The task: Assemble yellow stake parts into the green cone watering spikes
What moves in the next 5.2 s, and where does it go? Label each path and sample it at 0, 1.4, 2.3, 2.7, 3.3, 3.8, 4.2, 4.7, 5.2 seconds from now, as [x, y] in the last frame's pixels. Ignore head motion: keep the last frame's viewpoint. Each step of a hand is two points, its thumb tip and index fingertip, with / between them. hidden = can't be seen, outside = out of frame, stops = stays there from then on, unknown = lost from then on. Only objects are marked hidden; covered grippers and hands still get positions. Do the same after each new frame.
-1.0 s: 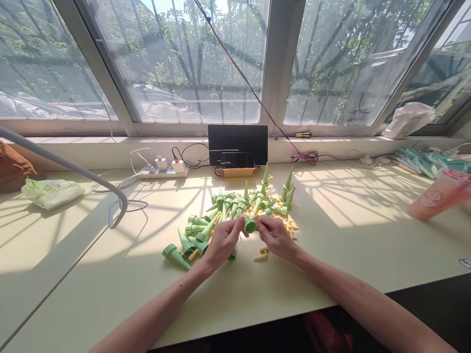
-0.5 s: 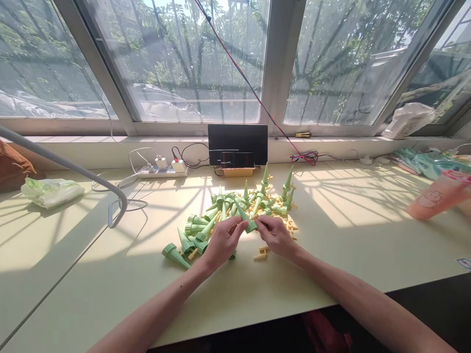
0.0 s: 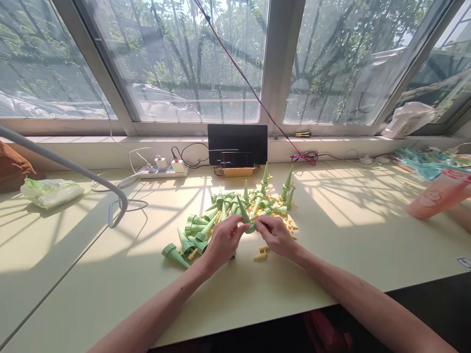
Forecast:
green cone watering spike: [247, 220] [252, 230] [250, 229] [249, 226] [246, 220] stops
left hand: [247, 224]/[242, 232] [247, 225]/[240, 245] [254, 229]/[243, 242] [251, 230]/[247, 236] [246, 228]/[247, 229] [243, 223]/[246, 217] [239, 217]/[241, 239] [241, 219]/[232, 238] [247, 222]/[246, 232]

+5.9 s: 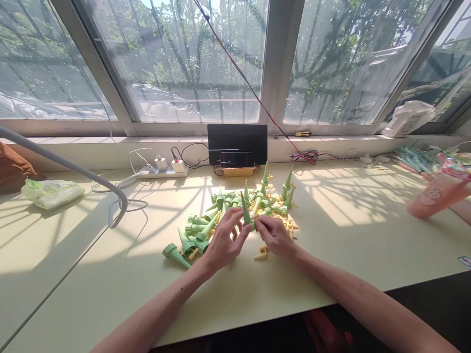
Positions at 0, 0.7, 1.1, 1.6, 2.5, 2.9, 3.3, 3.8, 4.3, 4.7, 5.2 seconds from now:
green cone watering spike: [247, 218] [253, 223] [255, 220] [252, 231] [251, 229] [248, 219] [248, 220] [246, 220] [247, 225] [248, 229] [249, 229]
left hand: [251, 226]/[254, 217] [244, 224]/[258, 215] [245, 222]/[243, 210] [248, 227]/[244, 243] [252, 232]/[244, 239] [246, 227]/[249, 228] [248, 225]/[252, 219] [247, 224]/[248, 215] [251, 225]/[249, 215] [251, 222]/[246, 228] [252, 224]/[250, 225]

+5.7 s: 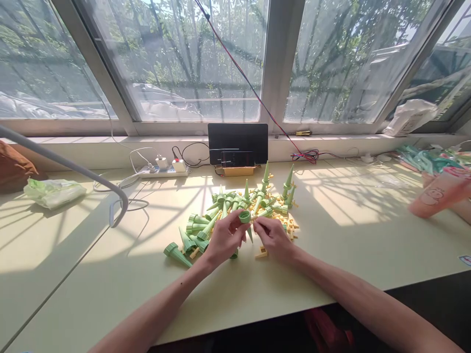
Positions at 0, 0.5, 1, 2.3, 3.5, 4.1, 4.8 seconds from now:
green cone watering spike: [247, 223] [249, 228] [245, 224] [245, 234] [248, 238] [247, 242] [246, 243]
yellow valve fitting: [252, 223] [251, 223] [250, 223] hidden [253, 234] stops
left hand: [251, 225]/[250, 213] [254, 223]/[251, 223] [248, 216]/[246, 209] [254, 224]/[258, 223] [253, 230]/[256, 223] [249, 230]/[250, 223] [247, 223]/[244, 233]
right hand: [255, 224]/[265, 235] [254, 225]/[264, 236] [254, 222]/[255, 233] [252, 226]/[260, 237] [272, 202]/[274, 217] [273, 202]/[277, 217] [283, 242]/[282, 239]

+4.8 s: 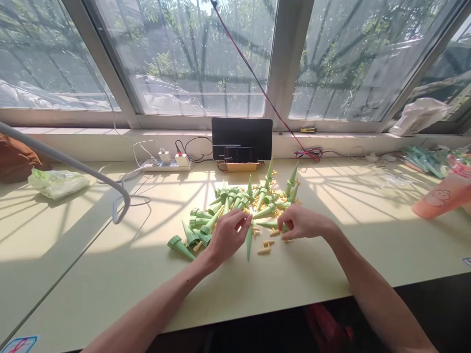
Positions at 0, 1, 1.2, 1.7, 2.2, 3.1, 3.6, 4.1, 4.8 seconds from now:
small yellow screw pin: [286, 239] [260, 214] [256, 219] [255, 219] [260, 212] [256, 215] [254, 216] [262, 207] [262, 209]
left hand: [250, 218]/[247, 228] [259, 232]/[258, 229] [257, 230]/[259, 231] [256, 224]/[255, 230] [252, 222]/[254, 224] [249, 220]/[251, 223] [250, 222]/[253, 226] [253, 226]/[255, 220] [248, 224]/[250, 226]
right hand: [285, 238]/[284, 235] [262, 215]/[264, 217] [257, 219]/[259, 221] [256, 221]/[261, 221] [260, 212]/[262, 216] [263, 209]/[258, 213] [255, 218]/[252, 220] [263, 209]/[261, 209] [262, 210]/[260, 214]

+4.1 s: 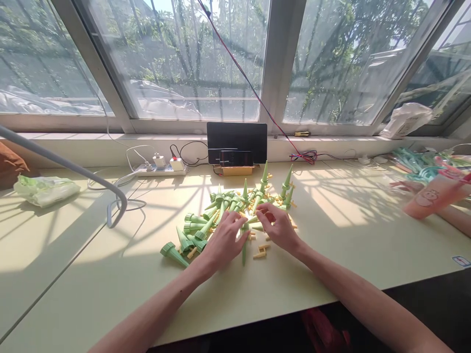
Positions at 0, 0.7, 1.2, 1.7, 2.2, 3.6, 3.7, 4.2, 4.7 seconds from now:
green cone watering spike: [244, 242] [241, 244] [240, 232] stops
yellow valve fitting: [252, 236] [248, 238] [246, 226] stops
small yellow screw pin: [257, 211] [257, 213] [257, 213] [253, 217] [251, 220] [251, 221] [251, 221] [250, 222] hidden
left hand: [249, 231]/[251, 225] [244, 229]/[246, 231] [240, 220]/[242, 219] [242, 221]/[243, 220] [240, 220]/[241, 219] [241, 219]/[242, 217] [242, 220]/[242, 217] [243, 220]/[244, 218] [243, 221]/[245, 220]
right hand: [259, 213]/[256, 214] [258, 214]/[256, 218] [258, 214]/[256, 217] [254, 219]/[254, 224] [254, 220]/[251, 224] [251, 225]/[252, 222] [251, 225]/[253, 222] [251, 223]/[253, 228] [253, 220]/[263, 233]

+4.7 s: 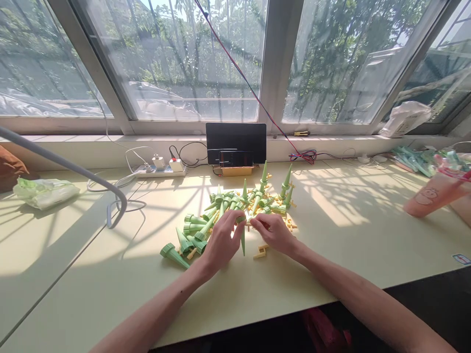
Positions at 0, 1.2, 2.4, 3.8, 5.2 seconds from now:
right hand: [252, 220]/[262, 233] [250, 226]/[250, 229] [249, 226]/[253, 233] [249, 225]/[264, 237] [248, 227]/[254, 235]

